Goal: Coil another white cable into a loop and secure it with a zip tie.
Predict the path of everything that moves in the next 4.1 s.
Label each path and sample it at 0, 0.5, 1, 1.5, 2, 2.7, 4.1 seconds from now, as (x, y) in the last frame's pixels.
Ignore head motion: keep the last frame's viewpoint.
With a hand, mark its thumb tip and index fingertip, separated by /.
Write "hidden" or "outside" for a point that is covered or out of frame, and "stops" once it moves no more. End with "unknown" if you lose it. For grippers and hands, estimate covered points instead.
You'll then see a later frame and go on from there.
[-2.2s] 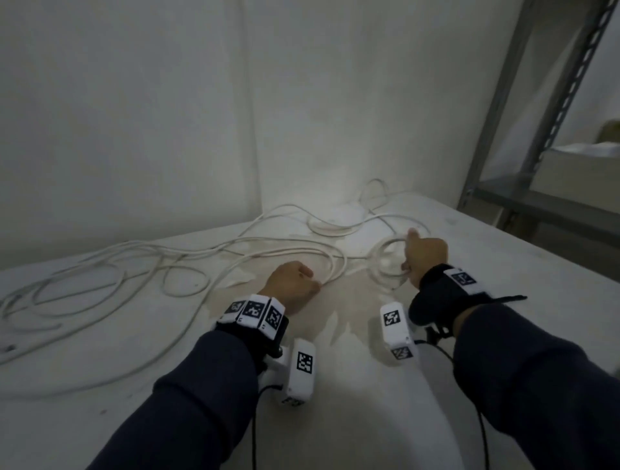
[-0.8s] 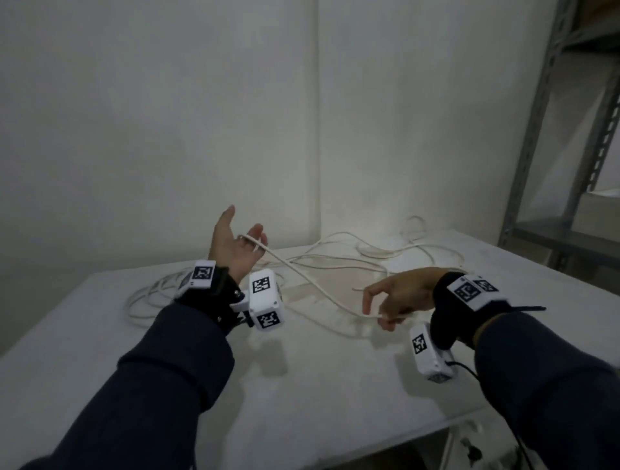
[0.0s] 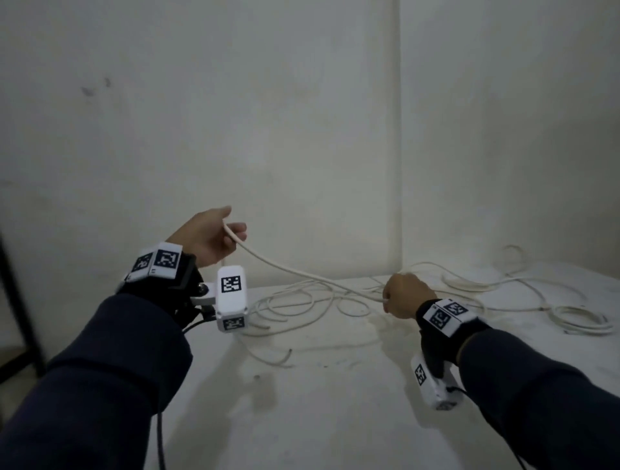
white cable: (300, 274) (311, 296) (311, 366) (268, 342) (276, 316) (312, 336) (311, 318)
left hand: (235, 207)/(242, 223) (266, 199)/(277, 188) (246, 318)/(208, 320) (308, 327)/(316, 336) (286, 315)/(291, 307) (305, 332)/(313, 333) (314, 330)/(319, 324)
right hand: (390, 303)/(390, 302) (383, 310)/(384, 316) (379, 323)/(373, 305) (360, 332)/(365, 304) (326, 312)/(330, 313) (317, 315)/(317, 314) (322, 314)/(321, 320)

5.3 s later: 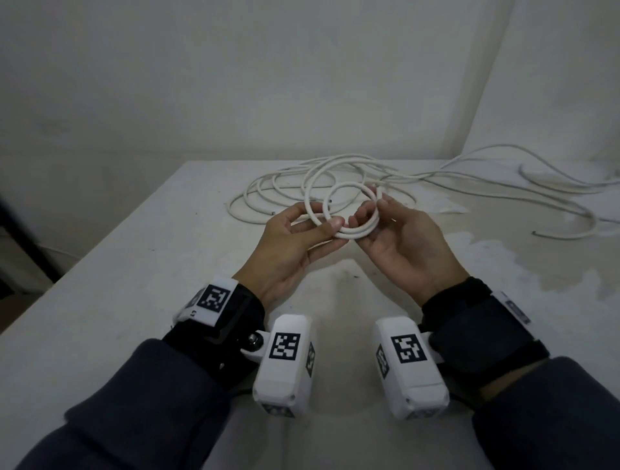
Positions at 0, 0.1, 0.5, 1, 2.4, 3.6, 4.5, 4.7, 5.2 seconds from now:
white cable: (344, 205) (343, 214) (343, 225) (332, 232) (336, 230) (330, 231) (358, 202) (353, 204) (342, 218)
left hand: (336, 221)/(332, 206) (341, 229)/(340, 212) (324, 211)/(342, 206) (334, 200)/(337, 210) (328, 184)/(324, 196) (320, 184)/(308, 199) (336, 208)/(332, 193) (326, 195)/(327, 173) (320, 193)/(347, 190)
right hand: (372, 203)/(365, 190) (372, 205)/(362, 195) (363, 214)/(361, 191) (338, 217)/(330, 208) (344, 206)/(316, 216) (331, 207)/(319, 221) (397, 179)/(383, 189) (387, 186)/(375, 192) (364, 187)/(364, 198)

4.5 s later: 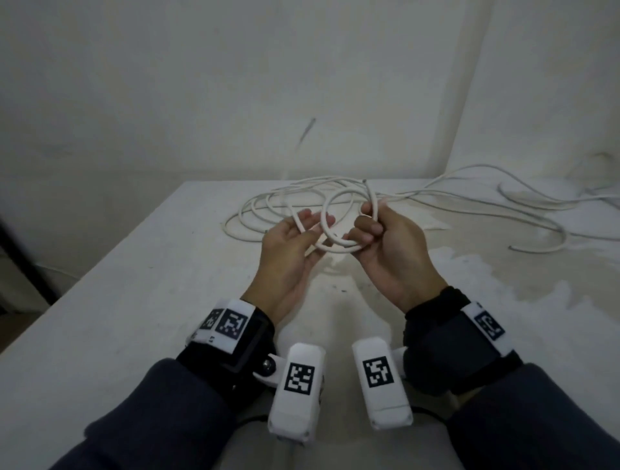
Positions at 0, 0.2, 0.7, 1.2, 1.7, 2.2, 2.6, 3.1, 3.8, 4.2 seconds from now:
white cable: (344, 221) (339, 223) (329, 237) (324, 251) (318, 239) (329, 181) (336, 186) (370, 207) (368, 215) (348, 232)
left hand: (324, 227)/(320, 213) (314, 215)/(315, 196) (308, 214)/(333, 211) (320, 211)/(331, 233) (311, 202)/(315, 223) (306, 134)/(330, 141) (312, 152)/(335, 146) (344, 171)/(343, 177) (319, 214)/(330, 213) (322, 226)/(332, 214)
right hand: (379, 200)/(366, 209) (371, 207)/(359, 212) (348, 208)/(348, 218) (333, 219)/(336, 228) (319, 234)/(330, 203) (336, 156)/(354, 159) (354, 155)/(353, 153) (397, 167)/(387, 193) (403, 188)/(385, 206) (373, 200)/(360, 219)

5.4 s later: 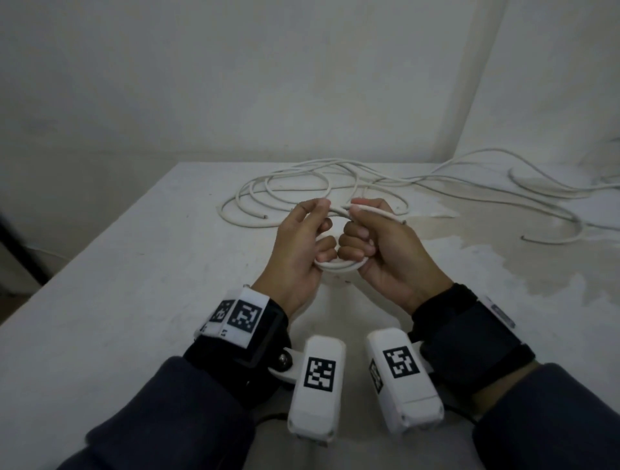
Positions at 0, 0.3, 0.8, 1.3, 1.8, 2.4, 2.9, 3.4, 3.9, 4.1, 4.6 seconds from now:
white cable: (341, 238) (333, 233) (331, 240) (331, 244) (352, 252) (354, 260) (400, 275) (517, 282) (551, 283) stops
left hand: (326, 202)/(327, 209) (310, 198)/(314, 203) (310, 200)/(314, 205) (307, 202)/(310, 207) (330, 232)/(341, 228) (341, 217)/(348, 228) (382, 230)/(383, 242) (500, 236)/(506, 249) (537, 236)/(543, 250) stops
right hand: (352, 207)/(356, 205) (352, 205)/(336, 199) (344, 223)/(342, 219) (330, 228)/(337, 225) (360, 237)/(361, 225) (351, 238)/(349, 211) (416, 238)/(407, 236) (544, 252)/(535, 250) outside outside outside

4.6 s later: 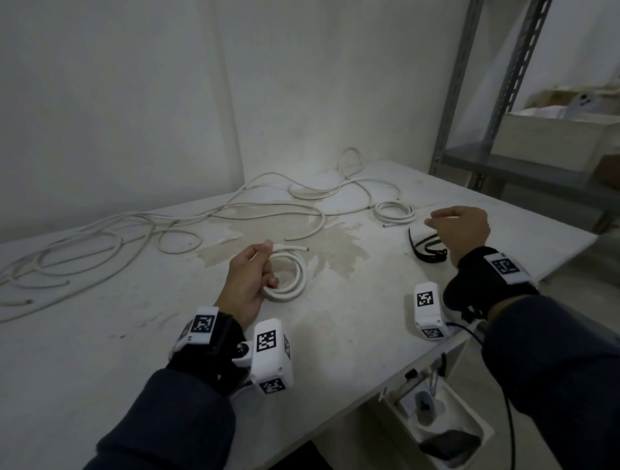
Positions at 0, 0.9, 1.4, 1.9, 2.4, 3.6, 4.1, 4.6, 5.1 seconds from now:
white cable: (285, 274) (115, 308) (116, 306) (119, 310) (135, 312) stops
black zip tie: (426, 238) (154, 241) (119, 245) (131, 260) (135, 268) (136, 261) (127, 275) (131, 274) (135, 272)
left hand: (269, 243)/(269, 253) (97, 275)/(85, 287) (97, 273)/(92, 287) (105, 274)/(101, 285) (121, 277)/(123, 279) (118, 272)/(132, 265) (117, 267)/(134, 261) (119, 265)/(138, 266) (125, 263)/(143, 260)
right hand: (427, 219)/(430, 214) (166, 265)/(162, 242) (125, 268)/(121, 254) (124, 278)/(131, 274) (127, 290)/(120, 280) (124, 249)/(117, 231) (122, 268)/(112, 263) (126, 268)/(114, 247) (127, 261)/(119, 254)

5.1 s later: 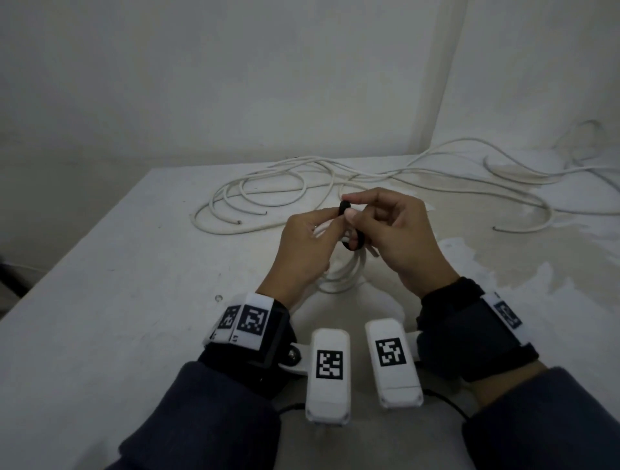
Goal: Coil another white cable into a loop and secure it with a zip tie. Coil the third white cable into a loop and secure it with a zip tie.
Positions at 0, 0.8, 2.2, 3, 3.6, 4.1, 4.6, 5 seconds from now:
white cable: (340, 266) (347, 269) (350, 278) (356, 272) (393, 279) (562, 255) outside outside
black zip tie: (351, 225) (351, 217) (353, 227) (372, 204) (415, 211) (581, 199) outside outside
long white cable: (482, 182) (482, 182) (482, 182) (482, 182) (482, 182) (482, 182) (492, 179) (501, 173)
left hand: (344, 212)/(357, 213) (343, 216)/(358, 207) (347, 229)/(360, 243) (365, 227)/(369, 235) (402, 230)/(408, 243) (563, 205)/(555, 228) (527, 231)/(524, 234) (552, 218)/(558, 219)
right hand: (349, 211)/(343, 201) (349, 223)/(349, 201) (355, 220)/(375, 205) (366, 213)/(371, 215) (409, 214)/(421, 221) (578, 249)/(567, 223) outside outside

